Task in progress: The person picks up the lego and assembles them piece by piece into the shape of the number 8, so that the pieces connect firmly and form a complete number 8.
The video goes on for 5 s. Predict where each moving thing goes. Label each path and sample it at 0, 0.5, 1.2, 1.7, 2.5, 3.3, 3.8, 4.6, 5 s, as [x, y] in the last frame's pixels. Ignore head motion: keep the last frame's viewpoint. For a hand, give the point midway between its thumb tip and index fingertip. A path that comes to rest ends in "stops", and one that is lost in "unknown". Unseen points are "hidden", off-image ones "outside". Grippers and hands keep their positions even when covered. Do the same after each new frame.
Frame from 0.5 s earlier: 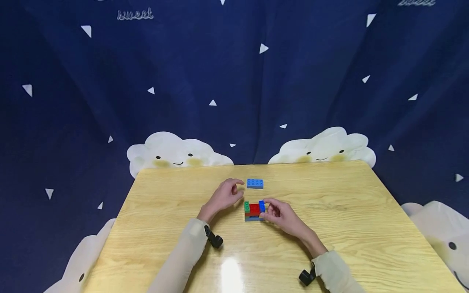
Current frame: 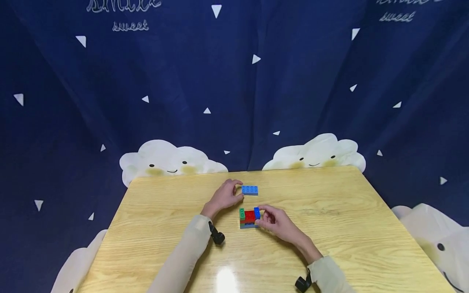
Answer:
light blue lego brick: [250, 190] [250, 190] [243, 195] [241, 196] [248, 205] [250, 209] stops
left hand: [245, 190] [249, 191] [242, 195] [240, 197] [247, 206] stops

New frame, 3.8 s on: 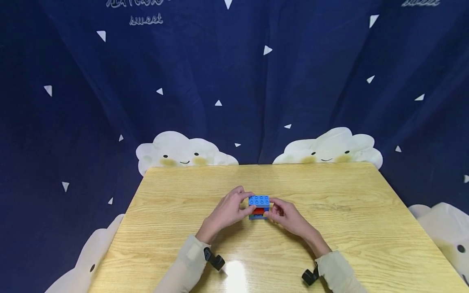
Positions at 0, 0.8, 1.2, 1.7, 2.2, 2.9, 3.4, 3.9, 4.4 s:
light blue lego brick: [259, 201] [259, 201] [258, 201] [258, 201] [258, 202] [258, 202] [258, 202] [253, 195] [253, 192]

